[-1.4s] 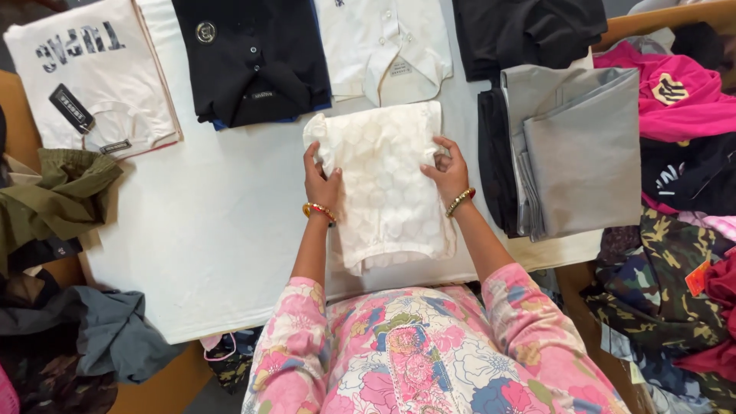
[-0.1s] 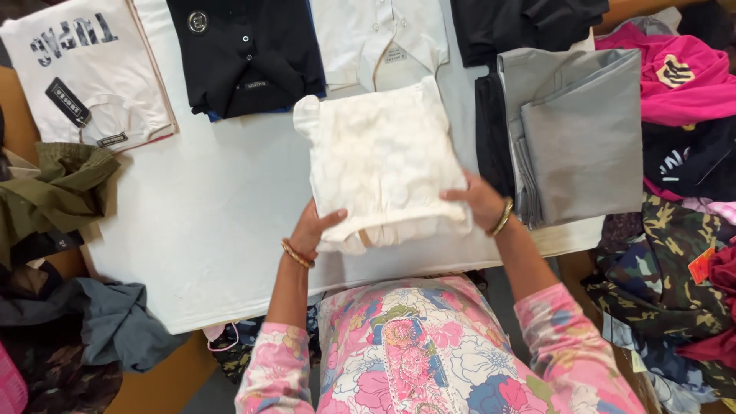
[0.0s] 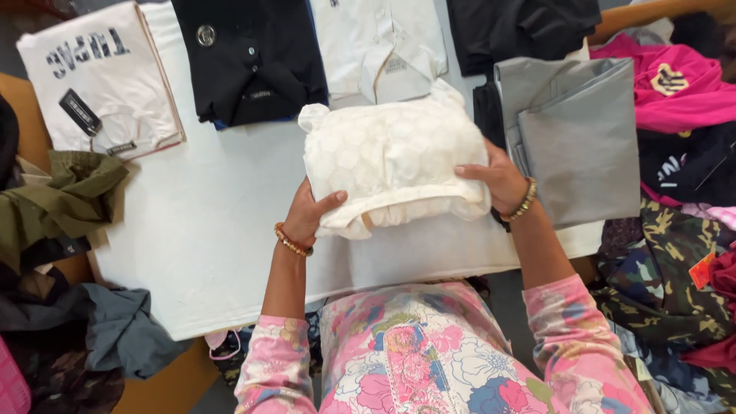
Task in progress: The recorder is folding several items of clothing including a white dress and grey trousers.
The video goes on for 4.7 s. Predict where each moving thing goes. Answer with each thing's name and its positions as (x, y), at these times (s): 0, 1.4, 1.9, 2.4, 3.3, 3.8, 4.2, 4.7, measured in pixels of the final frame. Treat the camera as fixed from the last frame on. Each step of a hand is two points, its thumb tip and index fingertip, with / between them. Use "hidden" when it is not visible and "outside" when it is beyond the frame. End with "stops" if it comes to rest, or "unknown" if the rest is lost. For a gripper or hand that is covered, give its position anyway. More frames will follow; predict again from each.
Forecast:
left hand: (345, 196)/(339, 168) (391, 165)/(386, 132) (365, 261)/(379, 229) (362, 242)/(364, 244) (365, 258)/(376, 234) (366, 251)/(378, 234) (371, 242)/(369, 237) (370, 251)/(374, 251)
right hand: (458, 171)/(452, 137) (407, 162)/(417, 123) (455, 244)/(438, 209) (452, 234)/(446, 225) (451, 239)/(441, 228) (450, 239)/(443, 230) (449, 237)/(443, 228) (449, 244)/(447, 239)

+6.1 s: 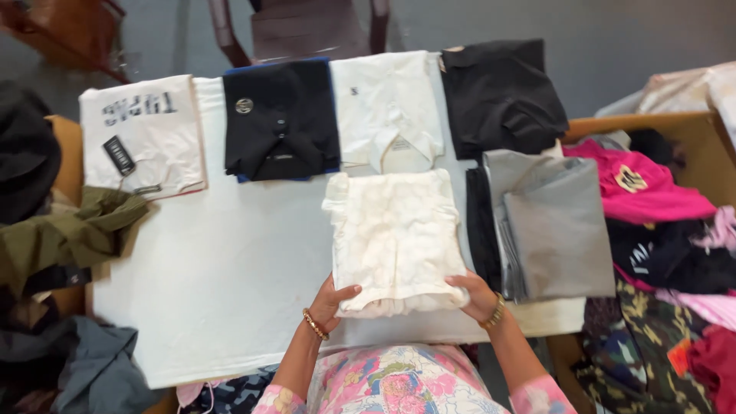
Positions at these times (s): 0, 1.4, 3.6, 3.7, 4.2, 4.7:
folded white patterned dress: (396, 241) (405, 90) stops
grey trousers with elastic waist: hidden hidden hidden (76, 250) (320, 227) (317, 184)
left hand: (360, 288)/(359, 263) (361, 190)/(341, 169) unknown
right hand: (450, 283)/(437, 271) (443, 160)/(464, 153) (377, 266)/(372, 259) (381, 265)/(376, 258) (386, 284)/(397, 242) (508, 201)/(518, 178)

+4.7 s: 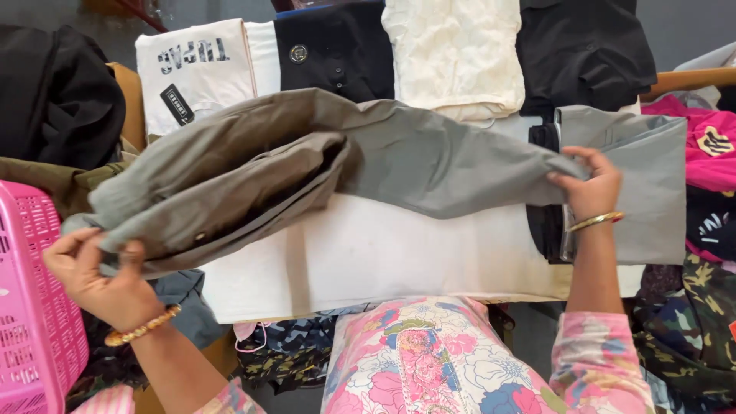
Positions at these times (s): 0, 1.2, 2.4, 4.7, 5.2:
grey trousers with elastic waist: (345, 155) (314, 207) (350, 211) (371, 185) (411, 198)
left hand: (148, 242)/(123, 238) (376, 243)/(372, 206) (159, 247)/(149, 248) (181, 195)/(176, 189) (218, 178)/(213, 172)
right hand: (548, 179)/(562, 154) (473, 179)/(449, 153) (579, 145)/(606, 141) unknown

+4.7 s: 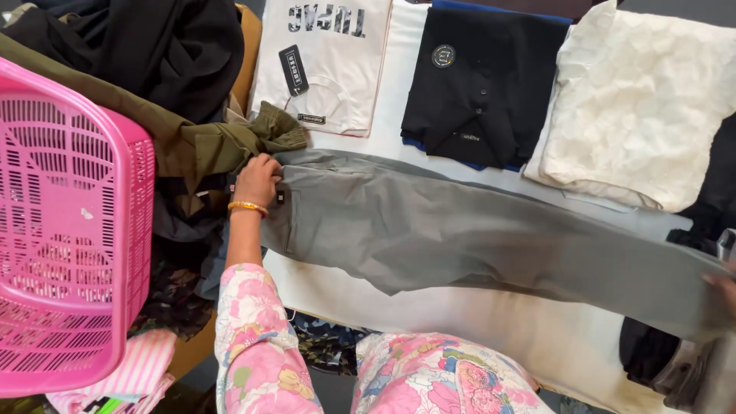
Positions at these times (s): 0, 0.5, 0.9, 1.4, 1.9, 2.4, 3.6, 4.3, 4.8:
grey trousers with elastic waist: (471, 236) (507, 263) (500, 219) (492, 276) (521, 253) (514, 251) (464, 251) (479, 249) (457, 246)
left hand: (278, 178)/(275, 172) (316, 171)/(311, 161) (225, 153)/(223, 154) (248, 184)/(252, 172) (328, 256)/(333, 248) (322, 198)/(298, 194) (424, 174)/(438, 174) (441, 191)/(449, 173) (536, 327)/(547, 314)

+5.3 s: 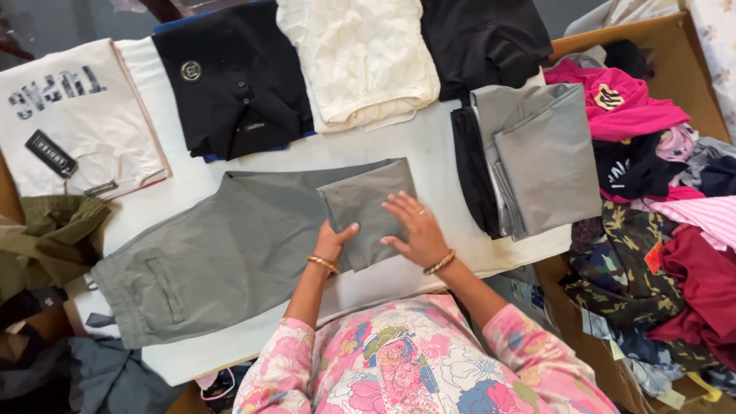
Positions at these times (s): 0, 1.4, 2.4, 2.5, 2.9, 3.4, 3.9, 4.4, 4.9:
grey trousers with elastic waist: (270, 239) (254, 245) (220, 258) (232, 248) (220, 253) (295, 230) (311, 228) stops
left hand: (341, 220)/(344, 217) (283, 239)/(258, 219) (178, 275)/(173, 269) (181, 272)/(170, 267) (163, 278)/(135, 277) (227, 255)/(214, 252) (299, 230)/(284, 205) (265, 225)/(241, 207) (244, 262)/(227, 243)
right hand: (381, 238)/(383, 206) (374, 204)/(379, 192) (280, 288)/(264, 260) (295, 271)/(285, 245) (286, 254)/(288, 229) (355, 219)/(359, 206) (313, 245)/(302, 210) (319, 232)/(313, 200) (296, 250)/(287, 215)

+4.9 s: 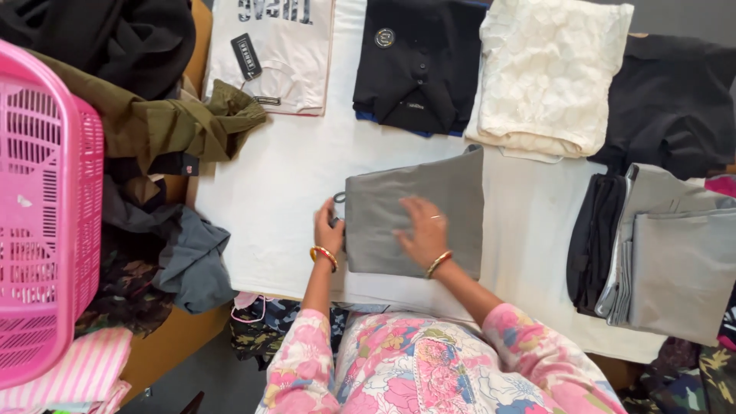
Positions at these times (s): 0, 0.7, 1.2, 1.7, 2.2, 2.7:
left hand: (336, 221)/(330, 198) (343, 205)/(332, 191) (382, 235)/(350, 195) (347, 207)/(347, 203) (353, 207)/(352, 205) (379, 221)/(366, 226)

